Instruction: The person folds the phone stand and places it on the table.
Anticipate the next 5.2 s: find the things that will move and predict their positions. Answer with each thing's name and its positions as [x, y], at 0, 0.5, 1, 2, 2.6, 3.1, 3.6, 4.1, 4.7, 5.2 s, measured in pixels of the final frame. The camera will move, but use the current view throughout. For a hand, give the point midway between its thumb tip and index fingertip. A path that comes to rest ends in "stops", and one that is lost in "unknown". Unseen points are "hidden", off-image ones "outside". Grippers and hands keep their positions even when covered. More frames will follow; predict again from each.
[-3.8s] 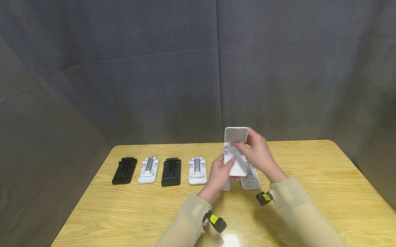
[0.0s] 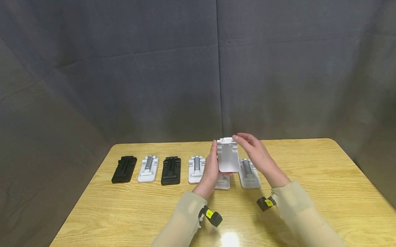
white folding phone stand: hidden [227, 154] [226, 153] [225, 153] [226, 153] [230, 152] [238, 152] [252, 148] [270, 156] [275, 166]

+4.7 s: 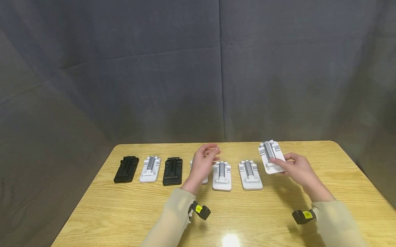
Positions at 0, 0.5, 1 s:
white folding phone stand: [272, 157] [277, 168] [276, 175]
right hand: [272, 159] [277, 167] [276, 174]

